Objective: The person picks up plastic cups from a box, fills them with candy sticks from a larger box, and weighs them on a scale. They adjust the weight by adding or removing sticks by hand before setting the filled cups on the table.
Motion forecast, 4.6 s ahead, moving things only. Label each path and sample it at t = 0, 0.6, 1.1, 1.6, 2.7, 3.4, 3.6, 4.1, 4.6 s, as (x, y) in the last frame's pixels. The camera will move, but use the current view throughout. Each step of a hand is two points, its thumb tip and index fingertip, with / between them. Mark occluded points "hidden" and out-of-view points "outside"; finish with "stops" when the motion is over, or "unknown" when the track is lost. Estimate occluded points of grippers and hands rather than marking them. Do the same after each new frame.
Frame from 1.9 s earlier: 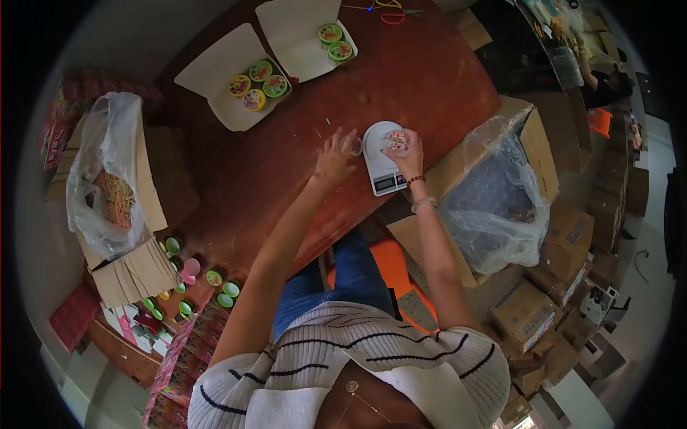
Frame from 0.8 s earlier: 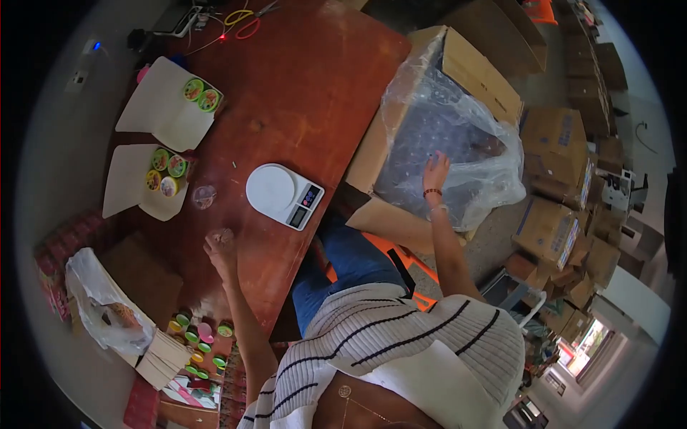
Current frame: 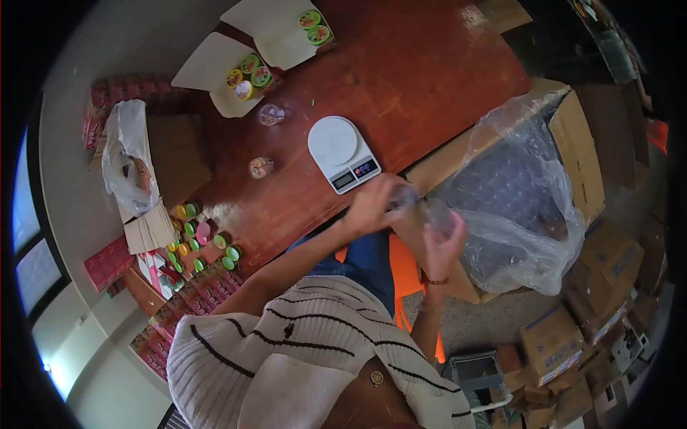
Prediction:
clear plastic cup: (438, 218) (290, 176) stops
clear plastic cup: (403, 199) (275, 191) stops
clear plastic cup: hidden hidden hidden hidden (569, 158) (195, 210) (163, 223) (145, 219) (141, 189)
clear plastic cup: hidden hidden hidden hidden hidden (266, 225) (244, 225) (243, 218) (243, 218)
left hand: (399, 209)/(399, 183) (299, 195)/(290, 173) (464, 214)/(481, 206) (534, 161)/(548, 156) (576, 155)/(569, 145) (183, 221)/(191, 198) (154, 235)/(159, 216) (124, 238)/(132, 224) (157, 155)/(143, 135)
right hand: (426, 226)/(449, 214) (376, 178)/(382, 164) (472, 251)/(488, 240) (534, 228)/(553, 229) (543, 219)/(545, 218) (271, 233)/(261, 210) (251, 231)/(237, 220) (149, 232)/(140, 209) (140, 201)/(142, 179)

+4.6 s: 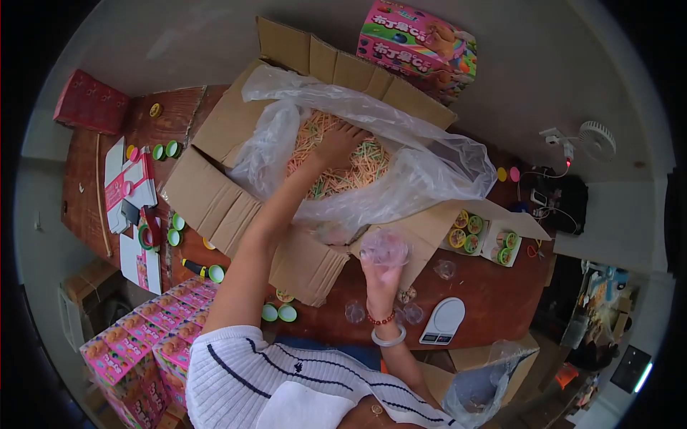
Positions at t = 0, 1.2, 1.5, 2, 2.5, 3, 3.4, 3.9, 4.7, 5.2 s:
clear plastic cup: (384, 250) (344, 168) (360, 149) (369, 155) (351, 166) (351, 154) (364, 158) (347, 169) (332, 161) (332, 165)
handful of colorful candy sticks: hidden (335, 149) (355, 143) hidden hidden hidden hidden hidden hidden hidden
left hand: (349, 165)/(370, 131) (352, 168)/(350, 137) (330, 164)/(331, 125) (325, 165)/(342, 152) (323, 141)/(330, 138) (319, 139)/(327, 118) (313, 161)/(329, 147) (322, 148)/(326, 138) (316, 137)/(335, 139) (321, 154)/(327, 140)
right hand: (363, 255)/(388, 234) (319, 176)/(342, 150) (341, 159)/(359, 134) (351, 161)/(360, 141) (336, 175)/(351, 150) (331, 165)/(350, 141) (348, 166)/(364, 143) (327, 184)/(345, 154) (314, 167)/(335, 143) (323, 164)/(347, 135)

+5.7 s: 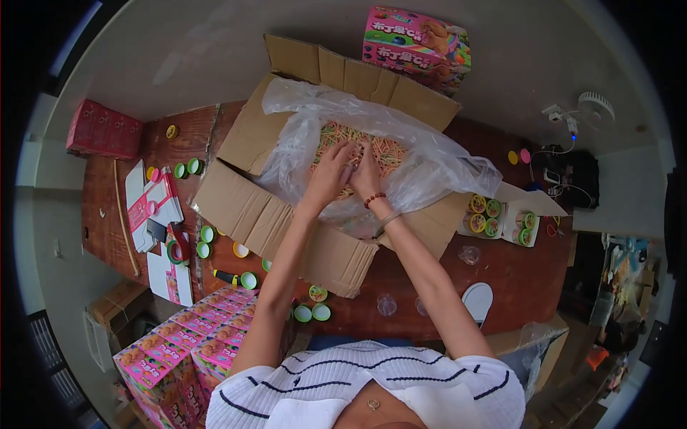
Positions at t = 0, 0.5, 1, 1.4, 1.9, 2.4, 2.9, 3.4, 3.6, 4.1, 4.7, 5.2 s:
clear plastic cup: (353, 164) (354, 163) (350, 169) (354, 166) (343, 173) (358, 195) (372, 238) (395, 273) (403, 286) (394, 274) stops
single pale candy stick: hidden hidden hidden hidden hidden hidden hidden hidden hidden (416, 323) (432, 354) (418, 376)
left hand: (351, 168)/(354, 144) (325, 161)/(328, 142) (348, 170)/(349, 162) (349, 170)/(354, 160) (324, 164)/(325, 153) (354, 214)/(358, 204) (360, 227)/(354, 217) (383, 282)/(384, 270) (395, 302)/(404, 287) (405, 324)/(416, 313) (433, 356)/(439, 351) (422, 376)/(426, 371)
right hand: (347, 164)/(358, 143) (342, 171)/(357, 149) (346, 170)/(349, 152) (342, 172)/(351, 152) (337, 181)/(345, 159) (348, 205)/(358, 183) (360, 256)/(380, 231) (380, 292)/(405, 268) (389, 305)/(417, 281) (393, 281)/(404, 267) (428, 358)/(428, 350) (414, 378)/(412, 371)

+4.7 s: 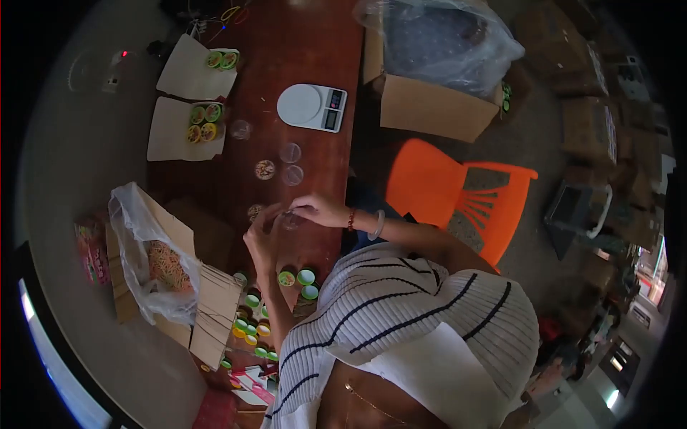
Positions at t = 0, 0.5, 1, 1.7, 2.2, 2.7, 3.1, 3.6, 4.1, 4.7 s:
clear plastic cup: (290, 221) (290, 221) (290, 221) (290, 221) (290, 221) (265, 212) (192, 241) (170, 269) (169, 260) (163, 264)
handful of colorful candy sticks: hidden hidden hidden hidden hidden hidden hidden hidden (148, 289) (152, 275)
single pale candy stick: (288, 210) (331, 217) (245, 224) hidden hidden hidden hidden hidden hidden hidden
left hand: (281, 214)/(278, 205) (320, 220)/(318, 211) (241, 228)/(237, 225) (223, 259)/(217, 252) (284, 232)/(266, 224) (231, 245)/(221, 235) (189, 283)/(173, 271) (176, 273)/(161, 269) (149, 281)/(145, 278) (146, 293)/(146, 282)
right hand: (295, 213)/(291, 210) (340, 219)/(332, 218) (376, 198)/(374, 196) (320, 189)/(313, 173) (302, 199)/(294, 185) (260, 230)/(237, 211) (189, 272)/(165, 247) (164, 290)/(155, 271) (171, 276)/(156, 263) (168, 281)/(159, 272)

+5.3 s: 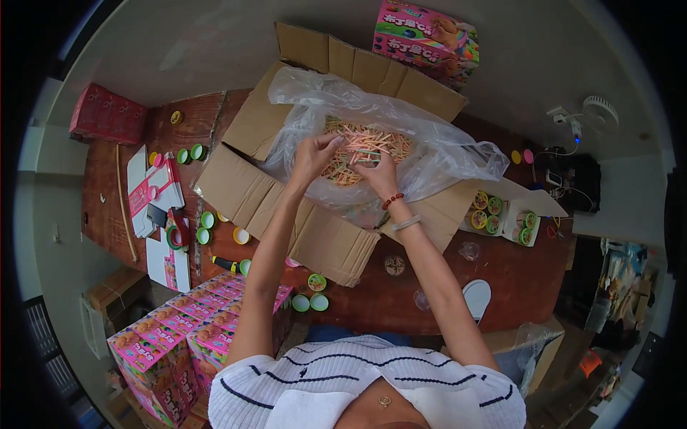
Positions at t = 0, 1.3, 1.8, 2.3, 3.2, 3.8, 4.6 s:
clear plastic cup: (366, 153) hidden hidden hidden (371, 181) (362, 156) (402, 159)
left hand: (339, 139)/(343, 139) (435, 355)/(441, 350) (434, 329)/(431, 323) (435, 337)/(433, 331) (323, 203)/(326, 190) (364, 148)/(360, 139) (369, 144)/(376, 130)
right hand: (351, 163)/(365, 145) (449, 394)/(450, 392) (432, 402)/(430, 398) (431, 385)/(427, 383) (433, 335)/(444, 328) (371, 192)/(382, 156) (388, 166)/(408, 147)

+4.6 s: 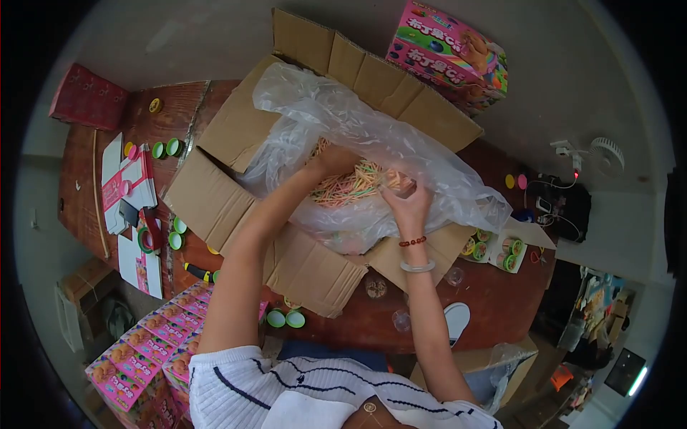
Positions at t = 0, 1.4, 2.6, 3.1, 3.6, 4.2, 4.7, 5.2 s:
clear plastic cup: (399, 184) (389, 183) (348, 175) (354, 174) (359, 172) (351, 180) (344, 183) (354, 181)
left hand: (362, 161)/(372, 146) (348, 169)/(361, 152) (327, 138)/(324, 128) (354, 155)/(352, 148) (353, 182)/(355, 150) (329, 178)/(330, 166) (337, 187)/(343, 171) (337, 189)/(340, 180)
right hand: (383, 191)/(407, 171) (375, 174)/(386, 161) (331, 186)/(345, 159) (333, 174)/(353, 152) (339, 171)/(357, 155) (337, 187)/(356, 159) (337, 180)/(352, 153) (342, 185)/(366, 157)

